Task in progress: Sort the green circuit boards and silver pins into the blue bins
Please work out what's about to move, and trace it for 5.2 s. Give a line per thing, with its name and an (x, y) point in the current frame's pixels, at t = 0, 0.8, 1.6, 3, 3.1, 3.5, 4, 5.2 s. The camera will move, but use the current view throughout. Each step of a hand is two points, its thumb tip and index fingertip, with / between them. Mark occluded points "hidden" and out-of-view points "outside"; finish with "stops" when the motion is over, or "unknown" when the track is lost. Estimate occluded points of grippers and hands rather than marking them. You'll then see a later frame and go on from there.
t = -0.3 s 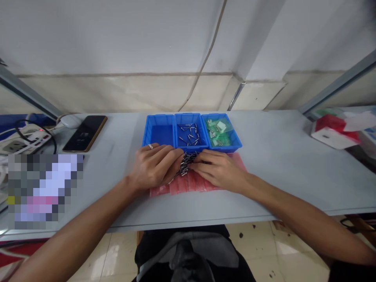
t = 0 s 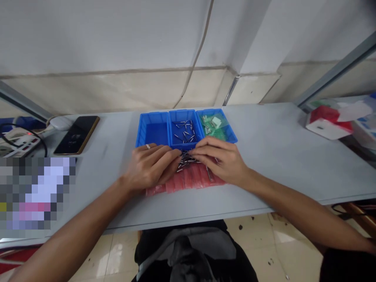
small silver pin: (188, 153) (191, 160) (188, 160) hidden hidden hidden hidden hidden
small silver pin: hidden hidden hidden hidden hidden hidden (186, 150) (194, 156)
left hand: (178, 160)/(180, 155) (185, 169)/(188, 160) (181, 166)/(186, 157) (177, 160)/(179, 155) (176, 160)/(179, 155) (175, 159)/(178, 157) (175, 160)/(178, 158) (180, 163)/(181, 158)
right hand: (198, 157)/(189, 156) (192, 163)/(193, 162) (194, 167)/(185, 162) (198, 154)/(189, 148) (194, 167)/(185, 165) (193, 163)/(185, 161) (198, 155)/(186, 149) (200, 159)/(198, 154)

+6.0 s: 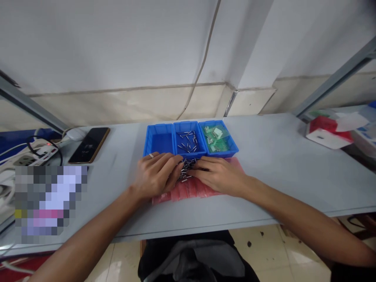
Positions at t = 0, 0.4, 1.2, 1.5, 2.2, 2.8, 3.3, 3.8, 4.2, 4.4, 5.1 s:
small silver pin: hidden hidden hidden hidden hidden hidden hidden hidden (192, 165) (197, 162) (195, 146)
left hand: (179, 165)/(182, 161) (180, 164)/(182, 163) (180, 165)/(180, 166) (180, 166)/(180, 166) (189, 174)/(188, 167) (184, 171)/(184, 169) (182, 167)/(182, 166) (182, 168)/(182, 167) (185, 171)/(184, 167) (187, 172)/(187, 166) (180, 169)/(180, 169)
right hand: (197, 175)/(187, 174) (199, 170)/(190, 171) (196, 174)/(187, 172) (202, 167)/(185, 161) (201, 165)/(198, 163) (202, 166)/(201, 162) (207, 157)/(199, 154) (197, 175)/(188, 176) (201, 168)/(193, 170) (203, 165)/(198, 163) (209, 151)/(204, 145)

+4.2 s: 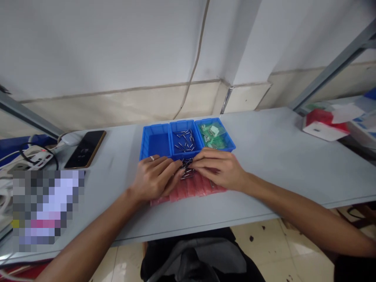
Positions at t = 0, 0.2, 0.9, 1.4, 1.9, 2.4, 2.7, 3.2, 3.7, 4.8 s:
small silver pin: (189, 164) (194, 161) (191, 146) hidden hidden hidden hidden hidden hidden hidden
small silver pin: hidden hidden hidden hidden hidden (189, 166) (192, 162) (192, 162) (188, 139) hidden
left hand: (182, 171)/(181, 167) (184, 171)/(184, 166) (177, 169)/(177, 169) (178, 169)/(178, 169) (178, 169)/(178, 170) (184, 172)/(183, 167) (185, 172)/(184, 167) (182, 169)/(181, 164) (174, 163)/(175, 162) (177, 165)/(176, 167)
right hand: (198, 168)/(189, 169) (200, 164)/(194, 162) (206, 150)/(200, 144) (194, 172)/(184, 171) (194, 179)/(186, 180) (198, 168)/(190, 167) (197, 165)/(195, 163) (198, 162)/(196, 159) (206, 146)/(200, 137) (198, 165)/(189, 164)

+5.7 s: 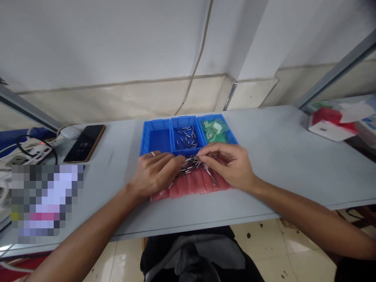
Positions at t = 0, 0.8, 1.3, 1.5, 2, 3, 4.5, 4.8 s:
right hand: (201, 160)/(199, 157) (196, 173)/(187, 171) (198, 168)/(189, 171) (201, 162)/(192, 163) (203, 161)/(199, 159) (195, 171)/(186, 169) (202, 164)/(199, 161) (205, 152)/(200, 149)

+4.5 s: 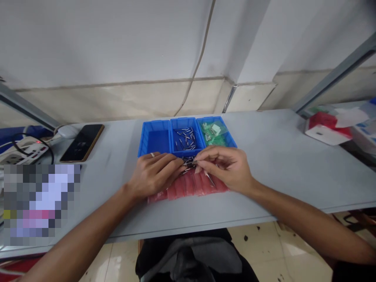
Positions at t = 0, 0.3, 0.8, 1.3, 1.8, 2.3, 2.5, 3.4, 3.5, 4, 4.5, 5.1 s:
small silver pin: hidden hidden hidden (190, 159) (196, 160) (197, 162) (200, 152) hidden hidden hidden hidden hidden
small silver pin: hidden hidden hidden hidden hidden hidden hidden hidden hidden (191, 161) (192, 169) (190, 167)
right hand: (200, 166)/(197, 163) (203, 154)/(198, 151) (192, 174)/(183, 170) (199, 162)/(189, 163) (201, 162)/(199, 158) (203, 165)/(200, 160) (207, 155)/(204, 147) (196, 172)/(188, 170) (196, 173)/(188, 171) (202, 165)/(194, 166) (200, 172)/(197, 169) (197, 169)/(192, 165)

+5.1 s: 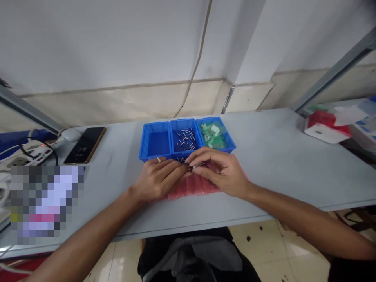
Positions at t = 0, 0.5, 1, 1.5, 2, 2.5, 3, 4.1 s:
left hand: (185, 172)/(186, 169) (180, 171)/(186, 167) (181, 167)/(180, 164) (173, 162)/(176, 161) (175, 162)/(176, 161) (175, 164)/(176, 163) (180, 167)/(181, 163) (180, 169)/(181, 166)
right hand: (197, 169)/(192, 165) (193, 171)/(193, 162) (200, 166)/(197, 160) (206, 153)/(197, 149) (194, 173)/(185, 173) (193, 175)/(184, 175) (197, 166)/(187, 156) (200, 162)/(199, 159)

